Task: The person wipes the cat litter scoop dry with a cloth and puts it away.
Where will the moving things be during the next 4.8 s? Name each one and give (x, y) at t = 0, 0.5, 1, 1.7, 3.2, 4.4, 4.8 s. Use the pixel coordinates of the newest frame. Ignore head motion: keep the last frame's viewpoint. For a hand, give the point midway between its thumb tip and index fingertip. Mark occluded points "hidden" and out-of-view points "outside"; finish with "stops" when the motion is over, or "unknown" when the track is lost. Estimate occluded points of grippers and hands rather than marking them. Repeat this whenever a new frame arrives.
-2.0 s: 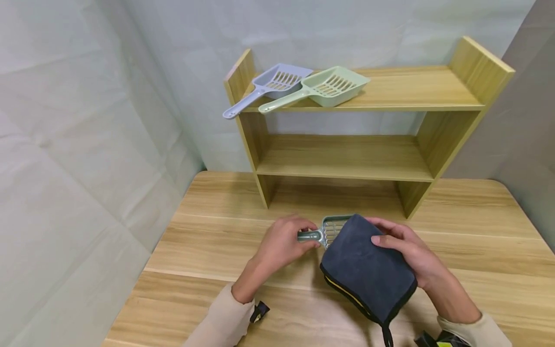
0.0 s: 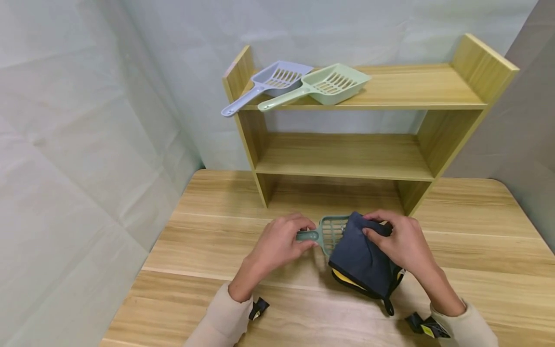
dark blue folded cloth: (365, 257) (363, 261) (358, 263) (366, 258) (363, 260) (355, 266) (365, 258)
left hand: (307, 239) (312, 244) (318, 246) (307, 239) (307, 239) (314, 243) (305, 237)
right hand: (355, 226) (348, 231) (339, 236) (355, 227) (350, 230) (339, 238) (352, 229)

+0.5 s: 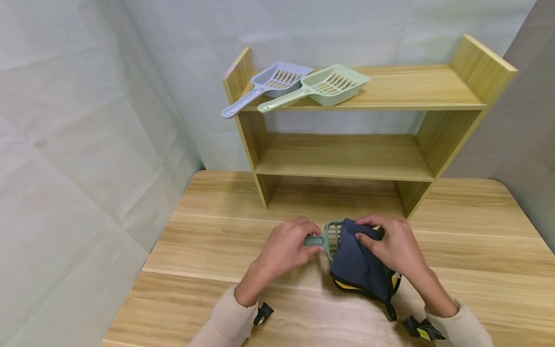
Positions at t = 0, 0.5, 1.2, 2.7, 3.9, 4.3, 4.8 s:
dark green litter scoop: (334, 240) (331, 242) (332, 234) (332, 234) (332, 236) (331, 231) (316, 217)
dark blue folded cloth: (363, 261) (358, 263) (366, 258) (363, 260) (355, 266) (365, 259) (377, 241)
left hand: (313, 244) (318, 246) (307, 239) (308, 240) (314, 244) (305, 237) (287, 225)
right hand: (348, 231) (339, 237) (355, 228) (350, 230) (339, 238) (352, 230) (372, 215)

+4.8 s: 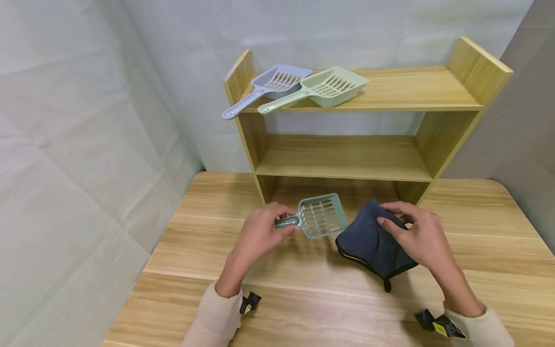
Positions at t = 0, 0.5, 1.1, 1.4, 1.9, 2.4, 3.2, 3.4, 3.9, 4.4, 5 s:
dark green litter scoop: (316, 217) (318, 222) (333, 239) (337, 241) (338, 243) (329, 239) (335, 242) (335, 241) (337, 243) (332, 240) (330, 233)
dark blue folded cloth: (376, 241) (380, 234) (372, 240) (365, 246) (365, 249) (376, 250) (373, 251) (369, 251) stops
left hand: (287, 225) (288, 228) (301, 240) (306, 241) (306, 242) (297, 237) (302, 240) (304, 241) (305, 242) (300, 238) (298, 235)
right hand: (372, 215) (374, 210) (363, 213) (358, 217) (357, 220) (364, 216) (361, 216) stops

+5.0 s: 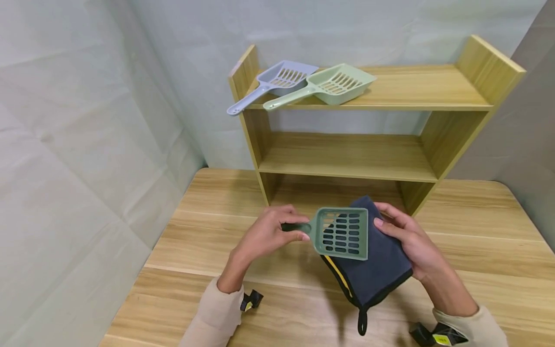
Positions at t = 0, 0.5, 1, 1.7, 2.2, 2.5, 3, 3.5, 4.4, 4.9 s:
dark green litter scoop: (333, 232) (341, 235) (333, 231) (320, 207) (330, 204) (333, 202) (327, 205) (328, 204) (324, 201) (319, 225)
dark blue folded cloth: (369, 254) (362, 261) (373, 247) (361, 251) (341, 255) (334, 258) (349, 252) (349, 248) (358, 258) (375, 259)
left hand: (301, 233) (308, 236) (300, 233) (290, 221) (301, 223) (305, 222) (299, 221) (300, 222) (297, 219) (290, 235)
right hand: (362, 215) (356, 219) (364, 214) (364, 224) (352, 228) (344, 232) (357, 224) (358, 224) (350, 232) (364, 226)

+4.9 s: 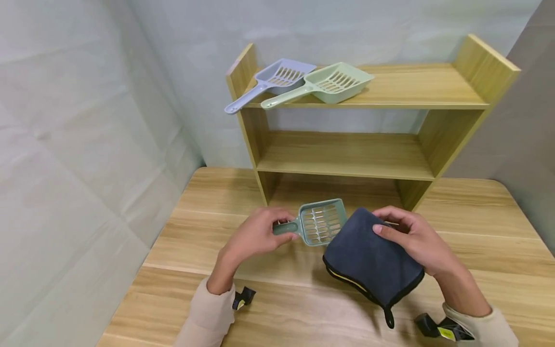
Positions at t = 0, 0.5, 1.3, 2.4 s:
dark green litter scoop: (317, 224) (304, 214) (328, 174) (385, 107)
dark blue folded cloth: (372, 257) (382, 250) (368, 261) (363, 264)
left hand: (288, 234) (270, 226) (286, 191) (341, 118)
right hand: (362, 224) (382, 218) (373, 232) (367, 235)

